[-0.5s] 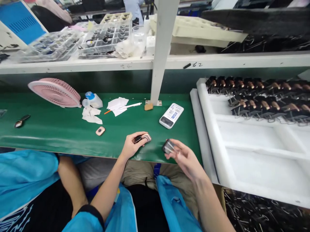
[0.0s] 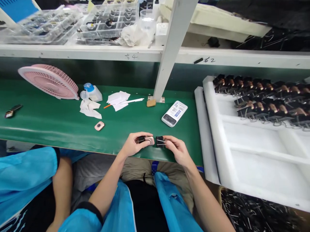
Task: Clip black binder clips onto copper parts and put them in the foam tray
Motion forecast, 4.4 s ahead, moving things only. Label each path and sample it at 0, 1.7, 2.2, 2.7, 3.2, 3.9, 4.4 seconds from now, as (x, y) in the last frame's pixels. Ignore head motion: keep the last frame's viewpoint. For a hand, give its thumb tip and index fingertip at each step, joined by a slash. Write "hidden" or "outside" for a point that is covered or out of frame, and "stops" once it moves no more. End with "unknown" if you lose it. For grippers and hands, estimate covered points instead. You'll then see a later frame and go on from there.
copper part with black clip: (149, 140) (240, 97) (236, 99) stops
black binder clip: (160, 142) (241, 102) (236, 107) stops
copper part: (99, 126) hidden (121, 124) (150, 134) (150, 134) (152, 133) (157, 136)
black binder clip: hidden hidden hidden hidden hidden outside (173, 141)
right hand: (166, 141)/(161, 139) (245, 97)/(242, 102) outside (219, 174)/(223, 174) (222, 177)/(226, 182) unknown

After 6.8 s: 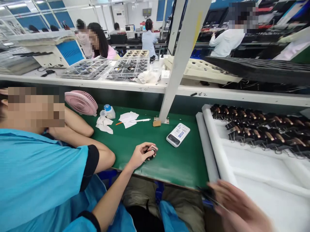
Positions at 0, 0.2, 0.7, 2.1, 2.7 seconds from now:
copper part: (152, 150) (152, 150) (153, 151) (240, 127) (227, 124)
black binder clip: (147, 154) (146, 152) (147, 151) (234, 124) (224, 120)
black binder clip: (208, 194) (168, 153) (159, 150) (243, 133) (229, 129)
left hand: (156, 151)/(155, 146) (156, 153)/(155, 146) (156, 153)/(156, 147) (154, 149)/(158, 148) (156, 151)/(159, 151)
right hand: (200, 179)/(198, 167) (173, 149)/(172, 149) (162, 143)/(163, 147) (236, 132)/(241, 135) (223, 122)/(225, 124)

